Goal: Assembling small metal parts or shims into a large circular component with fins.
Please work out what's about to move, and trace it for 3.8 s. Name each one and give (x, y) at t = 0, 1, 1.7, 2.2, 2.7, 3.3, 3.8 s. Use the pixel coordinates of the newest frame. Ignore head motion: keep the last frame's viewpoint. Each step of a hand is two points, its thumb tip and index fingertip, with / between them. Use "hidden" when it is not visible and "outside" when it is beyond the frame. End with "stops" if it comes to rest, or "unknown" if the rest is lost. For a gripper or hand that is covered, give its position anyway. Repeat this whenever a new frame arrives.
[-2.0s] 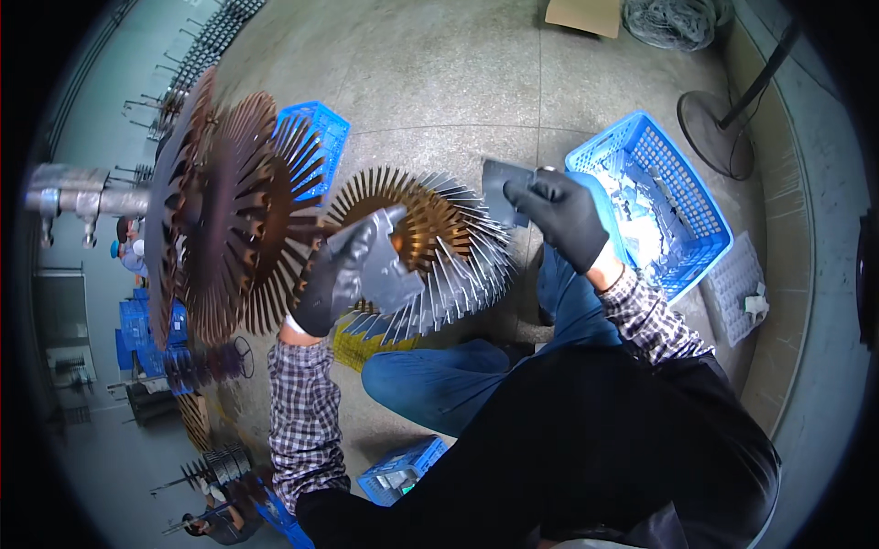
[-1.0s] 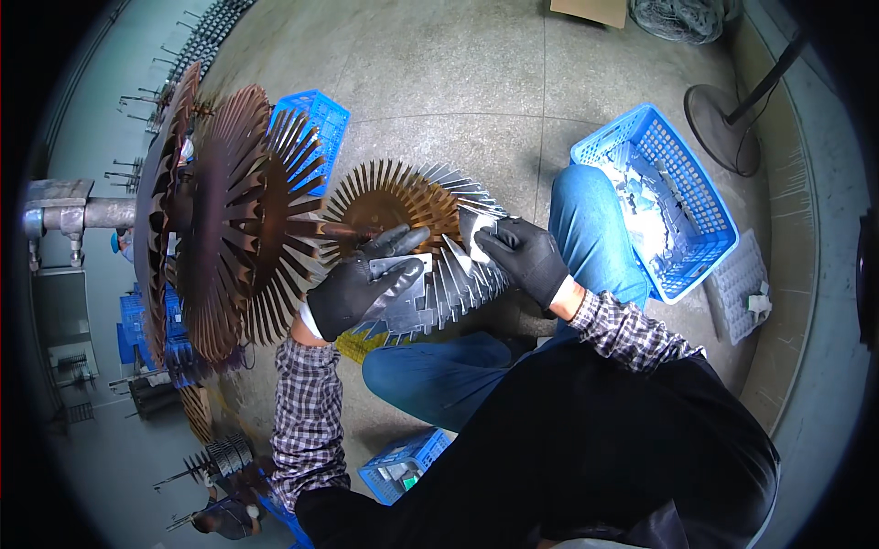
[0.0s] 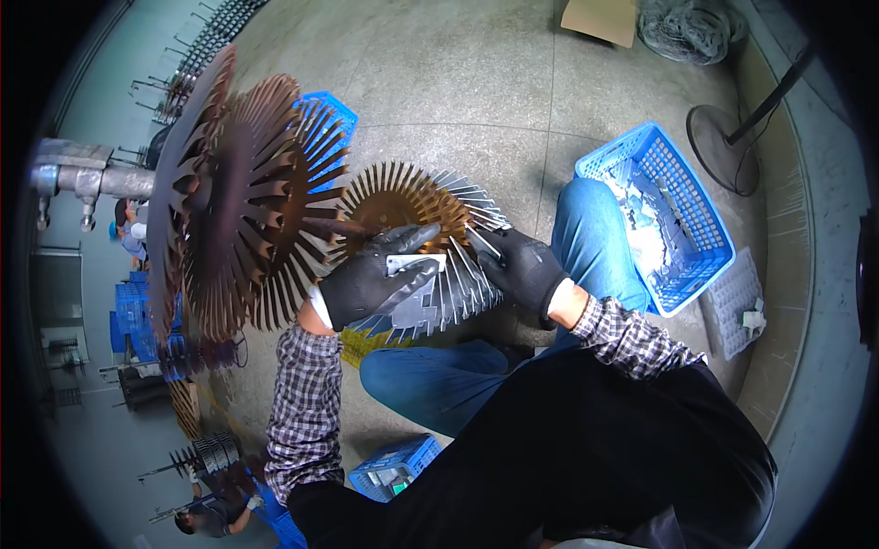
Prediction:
flat notched metal plate: (416, 288) (432, 290) (452, 249) (494, 224) (484, 234) (470, 229) (472, 227)
left hand: (426, 275)/(436, 239) (455, 266)/(448, 232) (436, 221)/(440, 207) (424, 253)/(432, 228) (424, 254)/(431, 227) (425, 252)/(441, 220) (430, 250)/(443, 220)
right hand: (490, 260)/(482, 238) (483, 252)/(475, 230) (469, 249)/(458, 229) (505, 227)/(506, 225) (489, 244)/(491, 239) (482, 239)/(476, 224) (480, 237)/(482, 227)

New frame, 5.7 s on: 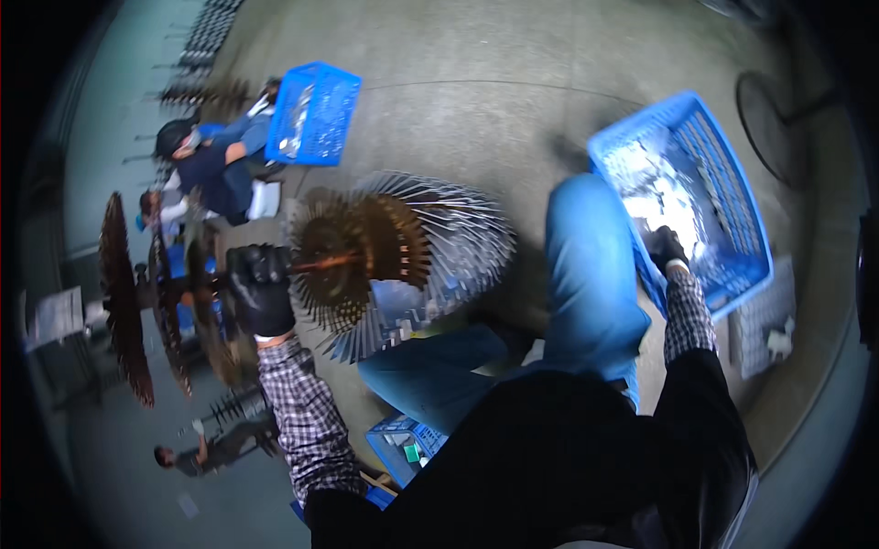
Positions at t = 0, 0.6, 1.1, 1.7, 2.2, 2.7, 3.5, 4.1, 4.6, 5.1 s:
flat notched metal plate: hidden hidden (689, 226) (427, 375) (448, 251) (440, 255) (424, 260) (422, 255) (419, 254) hidden
rack of finned copper discs: (295, 269) (293, 254) (258, 266) stops
left hand: (244, 255)/(258, 273) (242, 241)/(257, 237) (280, 284)/(274, 262) (377, 359)/(403, 355) (341, 305)/(346, 287) (366, 275)/(359, 259) (386, 246)/(370, 246) (388, 239)/(372, 235) (388, 235)/(377, 241) (368, 242)/(368, 238)
right hand: (654, 241)/(660, 235) (691, 254)/(697, 259) (698, 246)/(695, 222) (470, 351)/(454, 321) (457, 274)/(472, 270) (446, 274)/(465, 271) (426, 280)/(434, 263) (429, 274)/(437, 260) (428, 274)/(414, 238) (459, 266)/(434, 225)

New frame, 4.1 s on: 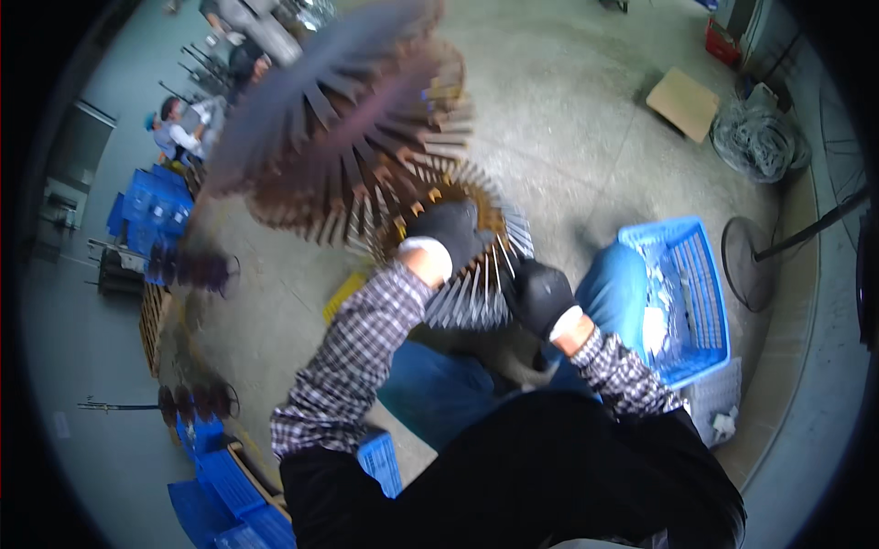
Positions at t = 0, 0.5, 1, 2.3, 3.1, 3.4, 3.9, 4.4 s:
flat notched metal plate: hidden hidden hidden hidden hidden hidden (670, 317) (613, 256)
rack of finned copper discs: (398, 185) (398, 185) (398, 185) (407, 201) (432, 189) (414, 185) (402, 178) (417, 162)
left hand: (488, 235)/(464, 228) (486, 233)/(466, 236) (478, 227)/(462, 228) (342, 173)/(333, 196) (372, 157)/(359, 178) (368, 159)/(360, 178) (372, 168)/(386, 161) (421, 278)/(440, 260)
right hand: (507, 278)/(513, 271) (508, 277)/(507, 244) (539, 278)/(531, 239) (632, 322)/(635, 309) (623, 335)/(622, 337) (630, 340)/(628, 341) (682, 322)/(680, 326) (650, 271)/(643, 277)

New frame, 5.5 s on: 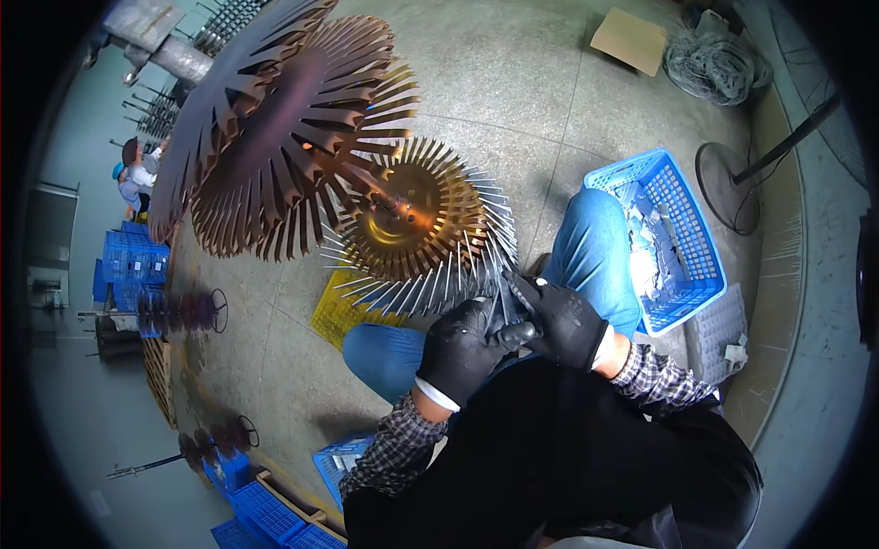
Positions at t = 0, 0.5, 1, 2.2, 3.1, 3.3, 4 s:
flat notched metal plate: (503, 299) (525, 303) (529, 302) (496, 239) (492, 235) (498, 237) (503, 236)
flat notched metal plate: hidden (511, 336) (509, 351) (434, 295) (448, 301) (453, 306) (456, 303)
left hand: (514, 325)/(501, 314) (493, 324)/(495, 307) (489, 336)/(503, 313) (437, 274)/(445, 244) (455, 268)/(446, 258) (459, 268)/(457, 261) (469, 266)/(453, 251)
right hand: (523, 324)/(518, 284) (544, 325)/(536, 320) (546, 315)/(531, 297) (499, 253)/(490, 226) (500, 254)/(492, 223) stops

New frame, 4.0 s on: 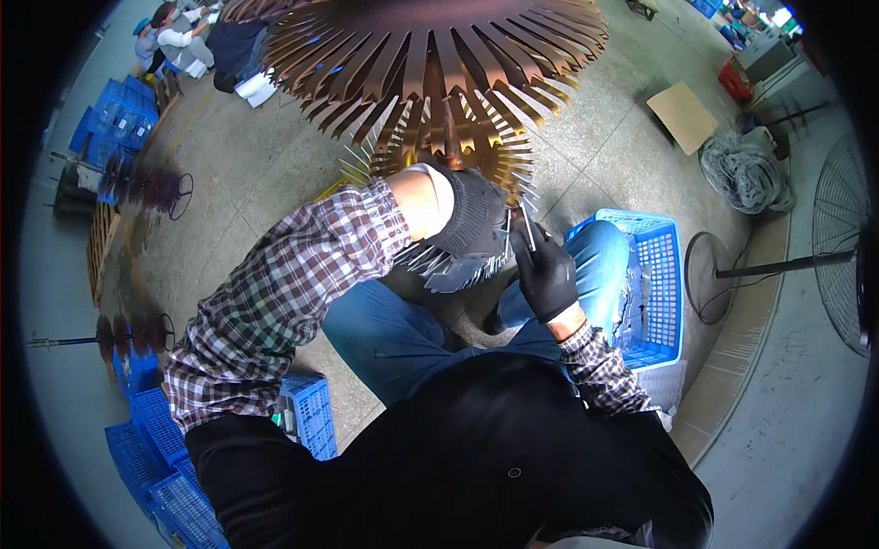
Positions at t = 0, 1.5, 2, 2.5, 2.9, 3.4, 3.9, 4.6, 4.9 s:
flat notched metal plate: (457, 272) (449, 259) (489, 227) (538, 188) (565, 210) (519, 215) stops
left hand: (487, 242)/(473, 221) (469, 237)/(467, 225) (480, 192)/(494, 186) (534, 180)/(538, 176) (513, 172)/(520, 166) (471, 201)/(489, 181) (471, 201)/(493, 176) (467, 206)/(500, 180) (470, 206)/(500, 182)
right hand: (520, 246)/(526, 217) (508, 248)/(520, 209) (553, 260)/(567, 213) (548, 228)/(574, 182) (559, 219)/(555, 215) (518, 228)/(519, 221) (518, 229)/(519, 219) (515, 230)/(519, 201) (518, 232)/(523, 199)

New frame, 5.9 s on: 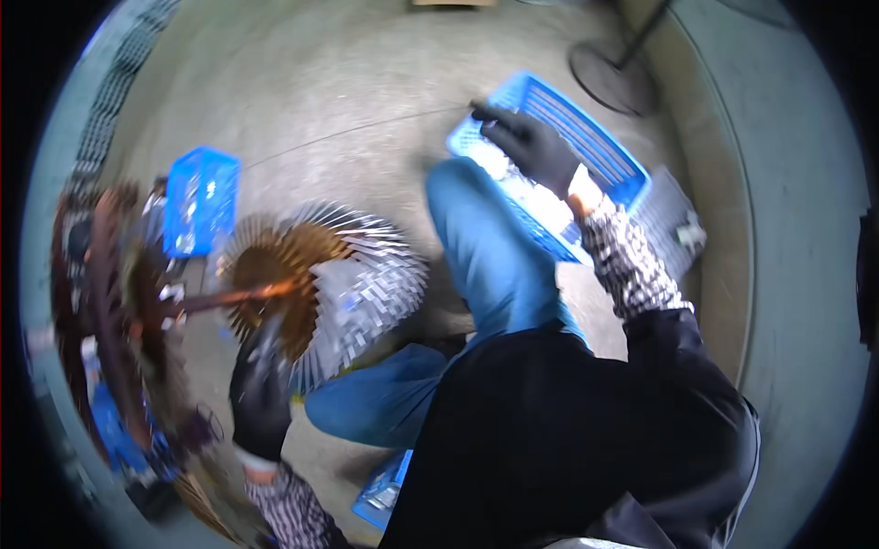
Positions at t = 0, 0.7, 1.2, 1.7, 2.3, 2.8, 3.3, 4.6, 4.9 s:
small stack of metal plates: hidden hidden hidden (549, 166) (390, 286) (372, 304) (377, 294) (403, 286) (402, 286)
left hand: (280, 361)/(283, 327) (246, 424)/(236, 396) (236, 430)/(225, 403) (313, 383)/(313, 334) (412, 300)/(403, 271) (398, 309)/(390, 271) (391, 304)/(381, 267) (398, 310)/(402, 279) (394, 330)/(398, 307)
right hand: (494, 141)/(485, 117) (551, 235)/(550, 233) (559, 223)/(563, 222) (583, 175)/(579, 172) (442, 302)/(423, 292) (398, 295)/(377, 276) (405, 293)/(390, 284) (412, 293)/(412, 277) (429, 256)/(424, 247)

